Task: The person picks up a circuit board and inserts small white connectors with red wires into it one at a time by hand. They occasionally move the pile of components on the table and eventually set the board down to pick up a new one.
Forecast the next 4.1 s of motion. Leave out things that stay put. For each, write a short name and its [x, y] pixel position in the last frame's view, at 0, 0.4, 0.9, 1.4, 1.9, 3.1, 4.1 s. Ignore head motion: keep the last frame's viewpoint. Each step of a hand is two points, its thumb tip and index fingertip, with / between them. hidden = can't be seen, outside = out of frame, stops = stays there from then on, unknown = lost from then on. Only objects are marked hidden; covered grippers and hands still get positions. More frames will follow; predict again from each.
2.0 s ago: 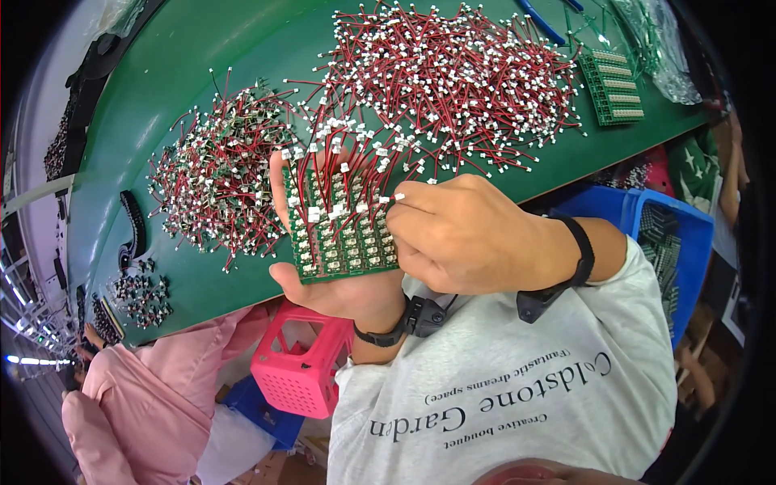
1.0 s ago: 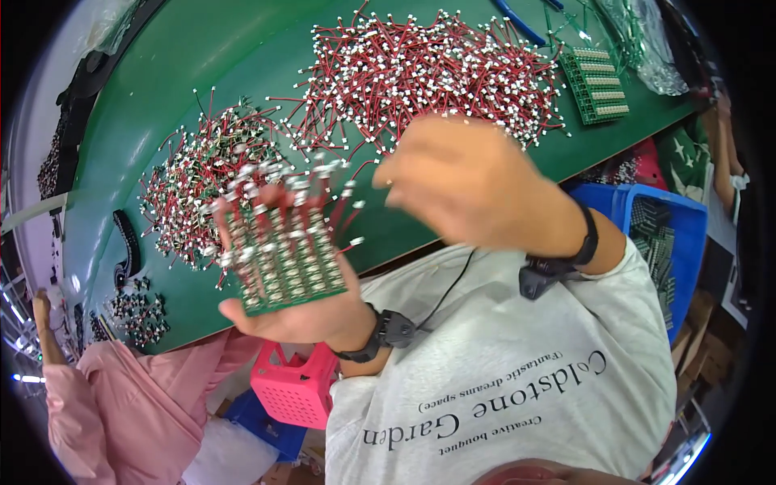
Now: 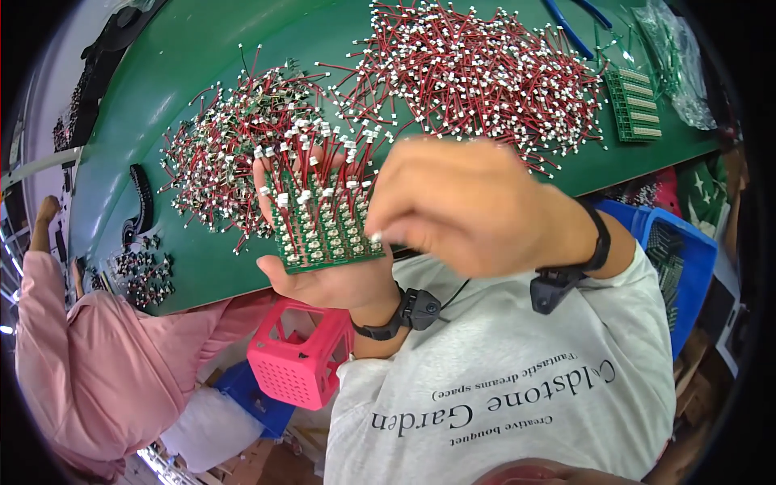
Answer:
green circuit board with white sockets: [324, 221] [333, 222] [349, 213] [354, 216] [317, 225] [336, 214] [353, 223]
red wire with white connectors: [375, 230] [360, 204] [370, 200] [374, 207] hidden hidden hidden
red wire with white connectors: hidden hidden hidden hidden [402, 153] [376, 200] [377, 213]
left hand: [253, 267]/[262, 161] [281, 269]/[270, 162] [315, 260]/[284, 150] [330, 262]/[298, 148] [263, 269]/[254, 171] [270, 257]/[268, 156] [313, 269]/[290, 160]
right hand: [391, 217]/[381, 207] [390, 228]/[381, 216] [401, 234]/[396, 220] [405, 239]/[400, 225] [424, 149]/[414, 139] [395, 223]/[394, 210] [411, 242]/[395, 225]

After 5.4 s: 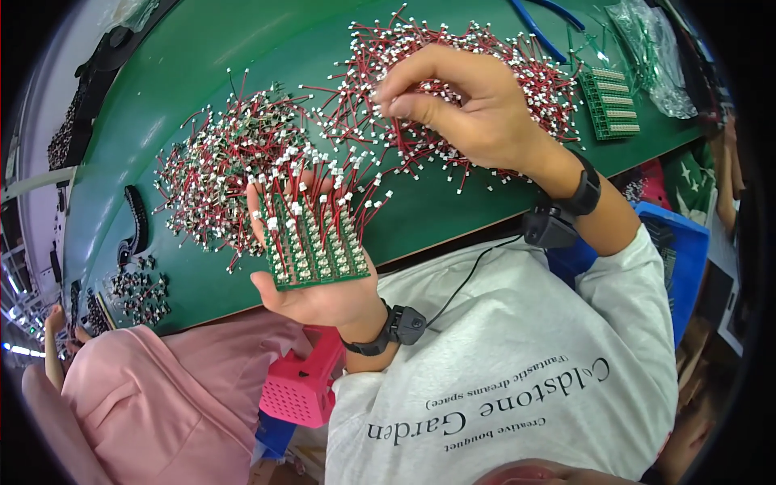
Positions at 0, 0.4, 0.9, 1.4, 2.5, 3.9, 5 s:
green circuit board with white sockets: [312, 240] [318, 236] [323, 238] [335, 232] [301, 249] [323, 214] [333, 219]
red wire with white connectors: [396, 126] [370, 222] [362, 226] [372, 225] hidden hidden hidden
red wire with white connectors: hidden hidden hidden hidden [390, 140] [351, 219] [355, 210]
left hand: [246, 280]/[254, 186] [255, 274]/[258, 184] [276, 280]/[265, 184] [287, 264]/[281, 174] [242, 295]/[239, 203] [271, 251]/[270, 161] [298, 255]/[282, 153]
right hand: [401, 114]/[388, 102] [388, 251]/[382, 238] [387, 255]/[380, 246] [404, 267]/[396, 254] [415, 146]/[401, 139] [370, 226]/[364, 220] [376, 236]/[374, 230]

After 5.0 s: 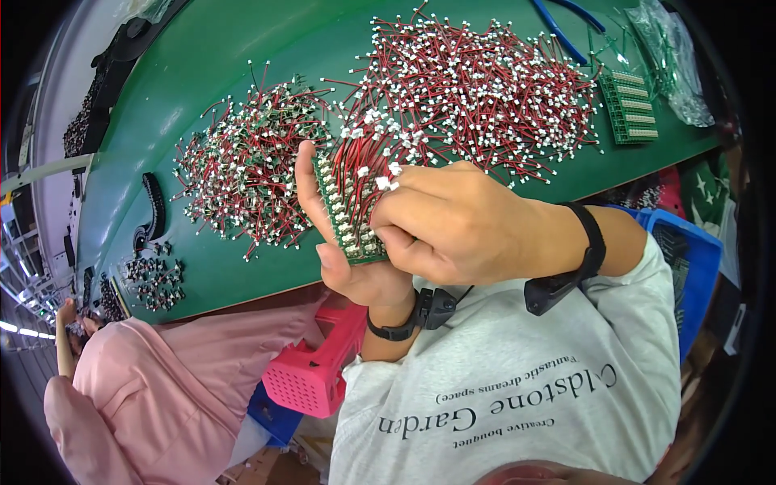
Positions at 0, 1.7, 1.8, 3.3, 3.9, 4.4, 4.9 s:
green circuit board with white sockets: [352, 212] [328, 226] [327, 225] [342, 221] [353, 219] [323, 230] [306, 232]
red wire with white connectors: hidden [412, 111] [410, 113] [368, 215] [372, 208] hidden hidden
red wire with white connectors: hidden hidden hidden hidden hidden [441, 91] [441, 126]
left hand: [315, 245]/[302, 146] [267, 257]/[271, 177] [266, 255]/[271, 175] [294, 255]/[287, 162] [317, 257]/[294, 160] [267, 265]/[258, 182] [259, 246]/[238, 182]
right hand: [394, 231]/[392, 224] [426, 118]/[412, 107] [427, 121]/[411, 110] [393, 235]/[389, 229] [405, 244]/[395, 233] [452, 86]/[448, 74] [418, 68]/[418, 56]

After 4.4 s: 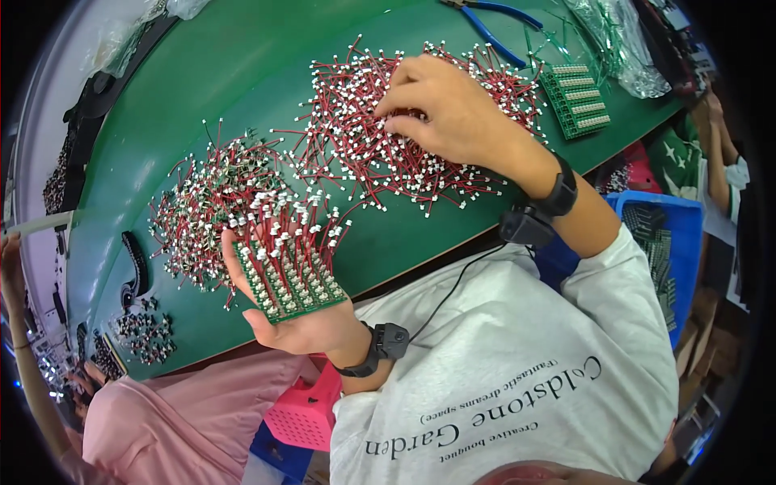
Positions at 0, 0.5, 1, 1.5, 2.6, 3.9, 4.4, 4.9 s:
green circuit board with white sockets: [289, 274] [275, 277] [333, 228] [331, 242] [313, 265] [308, 238] [322, 220] [328, 229]
red wire with white connectors: [383, 124] [382, 161] [381, 218] [347, 251] hidden hidden hidden hidden
red wire with white connectors: hidden hidden hidden hidden [358, 208] [348, 233] [354, 215] [350, 214]
left hand: [241, 313]/[226, 235] [233, 296]/[207, 238] [260, 249]/[287, 166] [281, 270]/[285, 180] [267, 300]/[256, 215] [253, 276]/[239, 193] [310, 248]/[256, 177] [315, 252]/[261, 179]
right hand: [392, 117]/[387, 106] [350, 111]/[350, 98] [400, 233]/[396, 222] [370, 262]/[369, 258] [379, 204]/[370, 186] [368, 248]/[362, 239] [379, 239]/[374, 231] [378, 247]/[367, 238]

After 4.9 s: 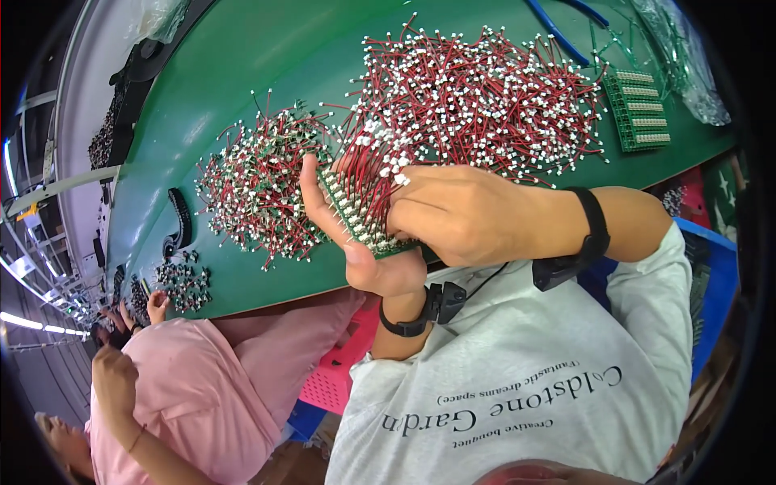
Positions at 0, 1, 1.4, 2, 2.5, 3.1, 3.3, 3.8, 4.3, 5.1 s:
green circuit board with white sockets: [366, 213] [327, 222] [331, 216] [331, 217] [336, 207] [343, 209] [304, 231] [301, 237] [310, 232] [341, 211]
red wire with white connectors: hidden [390, 118] [373, 185] [378, 200] [380, 188] [377, 198] hidden hidden hidden hidden
red wire with white connectors: hidden hidden hidden hidden hidden hidden hidden [408, 187] [393, 211] [391, 197]
left hand: [347, 238]/[306, 156] [266, 253]/[270, 176] [269, 253]/[266, 171] [286, 256]/[262, 178] [289, 241]/[267, 167] [293, 245]/[273, 170] [251, 265]/[248, 189] [246, 267]/[249, 191] [250, 262]/[254, 184] [275, 249]/[284, 169]
right hand: [415, 235]/[404, 226] [407, 121]/[403, 112] [395, 185]/[376, 176] [400, 218]/[393, 210] [403, 225]/[398, 213] [403, 220]/[403, 207] [428, 164]/[418, 157] [432, 190]/[420, 177] [406, 218]/[384, 214] [407, 217]/[404, 207]

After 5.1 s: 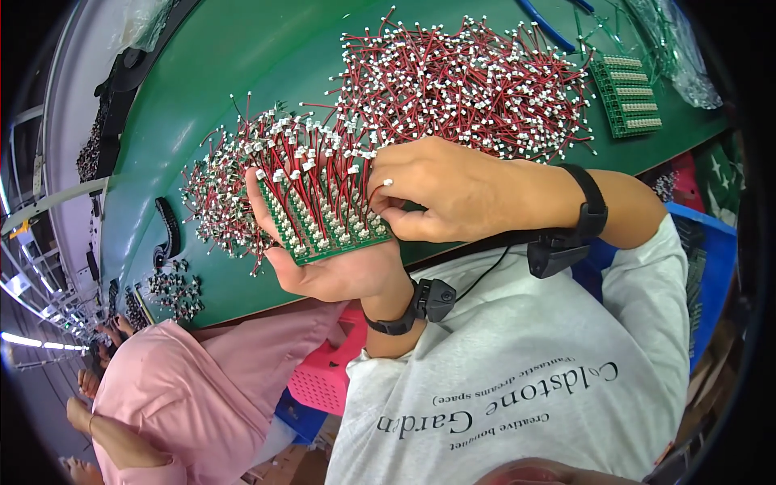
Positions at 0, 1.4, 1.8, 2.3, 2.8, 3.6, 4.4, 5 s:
green circuit board with white sockets: [323, 213] [337, 220] [287, 242] [295, 246] [292, 246] [320, 215] [324, 210] [314, 217]
red wire with white connectors: hidden hidden hidden hidden [412, 161] [368, 208] [373, 199] hidden
left hand: [258, 256]/[263, 173] [289, 254]/[273, 170] [234, 284]/[225, 203] [242, 288]/[231, 207] [239, 287]/[229, 209] [254, 253]/[248, 173] [268, 246]/[259, 166] [245, 252]/[255, 159]
right hand: [391, 216]/[388, 205] [400, 223]/[387, 214] [421, 102]/[411, 94] [422, 163]/[402, 152] [423, 154]/[417, 148] [394, 229]/[387, 219] [399, 222]/[390, 214] [389, 231]/[384, 219]

